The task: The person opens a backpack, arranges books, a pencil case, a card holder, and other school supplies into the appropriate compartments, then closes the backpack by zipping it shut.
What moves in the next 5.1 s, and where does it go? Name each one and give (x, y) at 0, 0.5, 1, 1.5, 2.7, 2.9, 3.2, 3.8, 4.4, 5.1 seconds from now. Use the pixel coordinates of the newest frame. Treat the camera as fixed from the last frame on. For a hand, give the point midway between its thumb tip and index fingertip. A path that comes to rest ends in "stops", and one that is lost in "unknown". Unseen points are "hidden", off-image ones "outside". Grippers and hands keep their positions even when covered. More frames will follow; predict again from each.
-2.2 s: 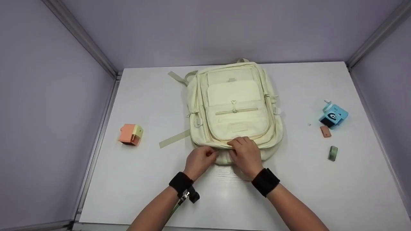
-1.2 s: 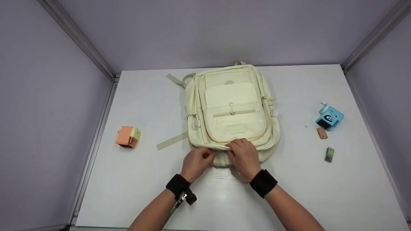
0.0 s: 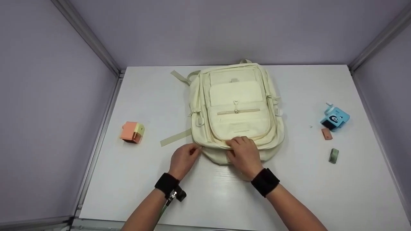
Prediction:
left hand: (202, 148) (202, 149) (200, 147) (195, 144) (190, 130) (190, 126) (189, 120) (190, 118) (190, 115) (240, 135)
right hand: (227, 145) (212, 144) (213, 145) (214, 145) (212, 146) (212, 146) (213, 146) (212, 146) (212, 147) (255, 131)

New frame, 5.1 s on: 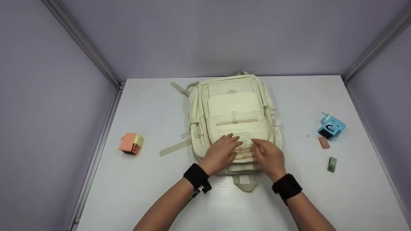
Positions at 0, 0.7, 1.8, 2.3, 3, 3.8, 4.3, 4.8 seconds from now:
left hand: (239, 145) (255, 135) (254, 133) (252, 131) (252, 131) (260, 133) stops
right hand: (253, 141) (270, 110) (266, 112) (268, 114) (269, 121) (267, 120) (270, 125) (270, 132)

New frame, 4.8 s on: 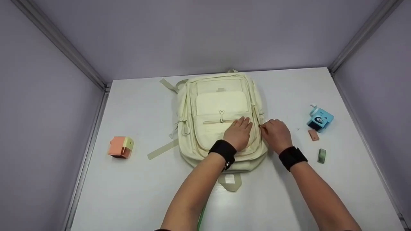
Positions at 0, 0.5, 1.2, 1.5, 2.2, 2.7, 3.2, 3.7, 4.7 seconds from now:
left hand: (250, 128) (251, 131) (246, 137) (246, 137) unknown
right hand: (261, 127) (261, 127) (262, 129) (263, 131) (263, 140) (263, 144) (263, 143) (261, 150) (254, 155)

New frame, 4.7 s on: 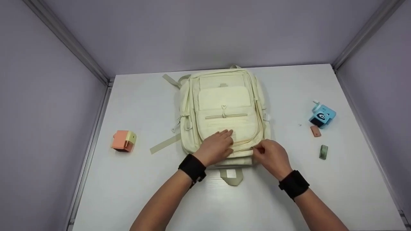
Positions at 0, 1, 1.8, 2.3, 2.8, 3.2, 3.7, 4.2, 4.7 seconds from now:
left hand: (232, 147) (227, 148) (215, 150) (213, 147) (213, 148) (213, 149) (209, 147) (208, 146) (212, 148)
right hand: (255, 150) (241, 153) (234, 153) (231, 153) (220, 153) (220, 153) (219, 152) (211, 151) (212, 149)

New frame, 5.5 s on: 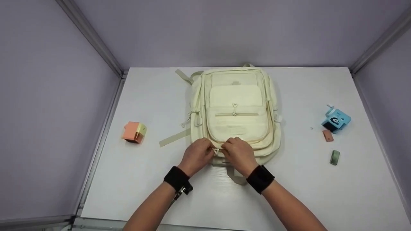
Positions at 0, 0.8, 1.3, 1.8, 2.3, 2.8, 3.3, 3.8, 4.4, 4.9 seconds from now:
left hand: (213, 148) (208, 144) (207, 142) (203, 135) (203, 134) (202, 128) (201, 113) (201, 106) (197, 107) (228, 140)
right hand: (222, 148) (219, 147) (218, 146) (218, 145) (214, 145) (214, 142) (214, 143) (215, 143) (238, 149) (250, 142)

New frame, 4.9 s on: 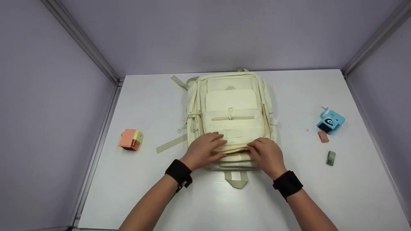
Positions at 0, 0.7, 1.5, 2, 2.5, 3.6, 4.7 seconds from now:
orange and yellow pencil sharpener: (132, 140) (132, 140) (132, 140) (132, 140) (132, 138) (161, 138) (242, 131)
left hand: (225, 144) (225, 124) (222, 106) (182, 115) (134, 132) (162, 138) (241, 128)
right hand: (247, 145) (263, 125) (258, 104) (257, 106) (257, 107) (258, 105) (256, 101)

